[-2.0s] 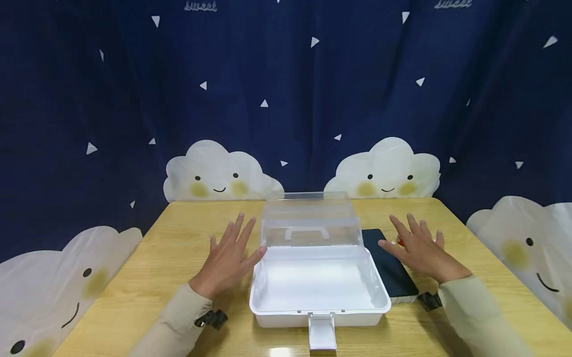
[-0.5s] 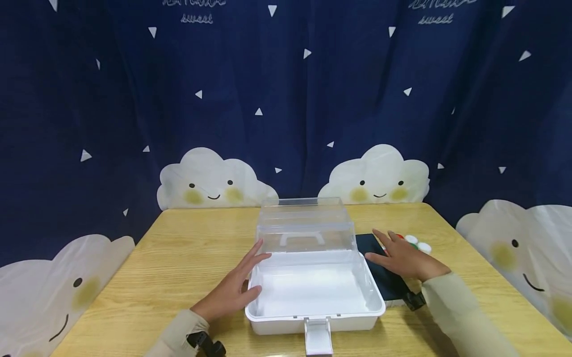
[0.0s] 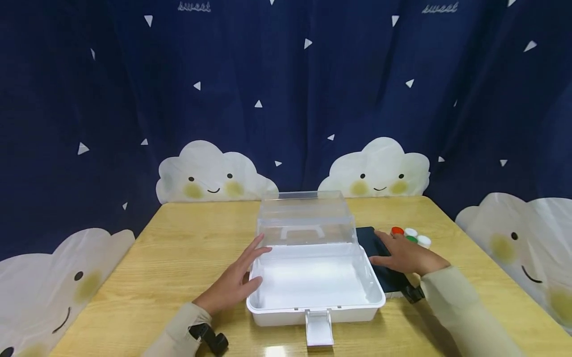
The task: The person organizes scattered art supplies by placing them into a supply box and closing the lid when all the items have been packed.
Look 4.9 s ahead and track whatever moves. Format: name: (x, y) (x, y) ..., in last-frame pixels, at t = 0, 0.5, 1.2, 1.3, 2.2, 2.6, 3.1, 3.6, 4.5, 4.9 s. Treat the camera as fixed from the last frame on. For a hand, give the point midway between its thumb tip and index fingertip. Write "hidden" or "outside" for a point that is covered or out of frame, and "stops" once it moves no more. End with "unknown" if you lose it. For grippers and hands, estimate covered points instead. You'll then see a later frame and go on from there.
paint palette case with dark teal lid: (378, 260) (378, 260) (375, 255) (375, 255) (376, 256) (375, 255) (375, 250) (377, 242) (381, 219) (373, 213)
right hand: (373, 246) (369, 253) (370, 259) (370, 259) (370, 261) (370, 259) (371, 248) (376, 242) (388, 221) (384, 213)

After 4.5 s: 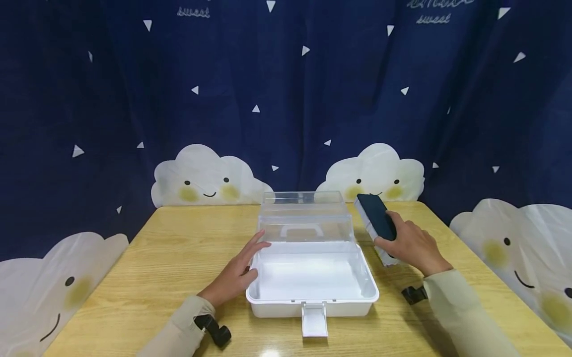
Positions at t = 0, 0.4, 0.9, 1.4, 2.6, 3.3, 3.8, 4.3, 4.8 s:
paint palette case with dark teal lid: (377, 223) (370, 217) (360, 212) (351, 218) (330, 249) (325, 259) (322, 273) (320, 278) (321, 280)
right hand: (385, 225) (381, 217) (374, 214) (368, 220) (347, 247) (343, 256) (338, 268) (335, 272) (334, 275)

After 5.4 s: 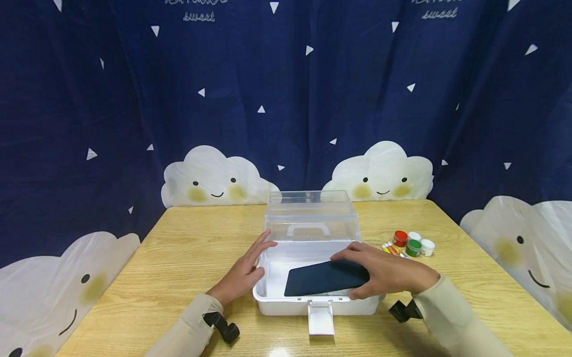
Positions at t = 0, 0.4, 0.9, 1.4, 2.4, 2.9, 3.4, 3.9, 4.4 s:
right hand: (342, 277) (347, 277) (357, 277) (361, 275) (355, 275) stops

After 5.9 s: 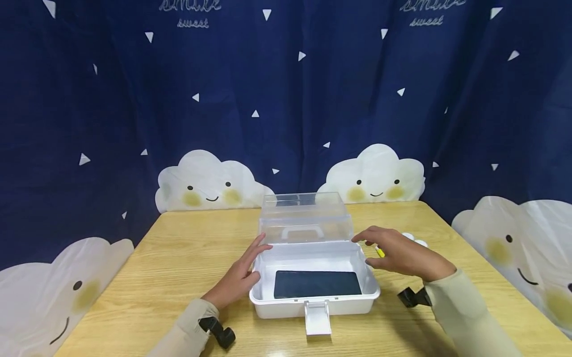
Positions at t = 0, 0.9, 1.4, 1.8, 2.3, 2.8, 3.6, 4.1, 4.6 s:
right hand: (362, 251) (376, 240) (380, 241) (382, 243) (385, 249) (385, 252) (382, 258) (385, 260) (385, 262)

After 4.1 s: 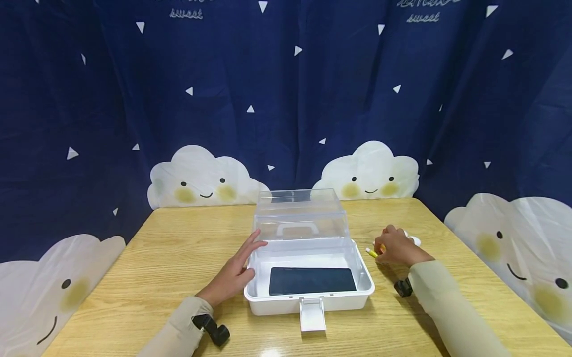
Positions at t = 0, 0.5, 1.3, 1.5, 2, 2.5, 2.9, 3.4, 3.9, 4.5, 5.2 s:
small yellow paint tube: (373, 254) (373, 255) (374, 256) (374, 257) (375, 254) (376, 250) (376, 246) (372, 238) (366, 235) (356, 234) (346, 236)
right hand: (379, 257) (380, 259) (382, 259) (382, 259) (384, 257) (384, 253) (382, 249) (378, 242) (372, 238) (362, 237) (351, 238)

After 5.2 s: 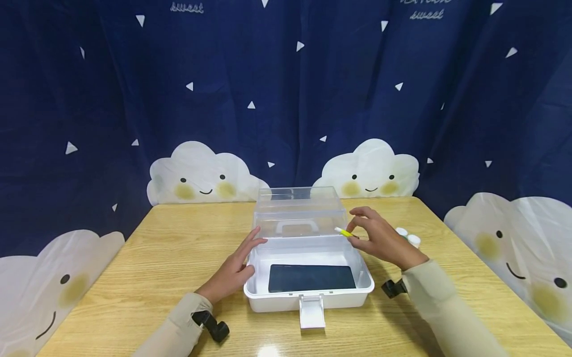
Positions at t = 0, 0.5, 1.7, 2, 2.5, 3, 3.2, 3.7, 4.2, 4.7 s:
small yellow paint tube: (346, 234) (341, 237) (336, 245) stops
right hand: (351, 237) (348, 240) (340, 243) (340, 244) (341, 242) (349, 237) (351, 236) (360, 235) (368, 236) (373, 235)

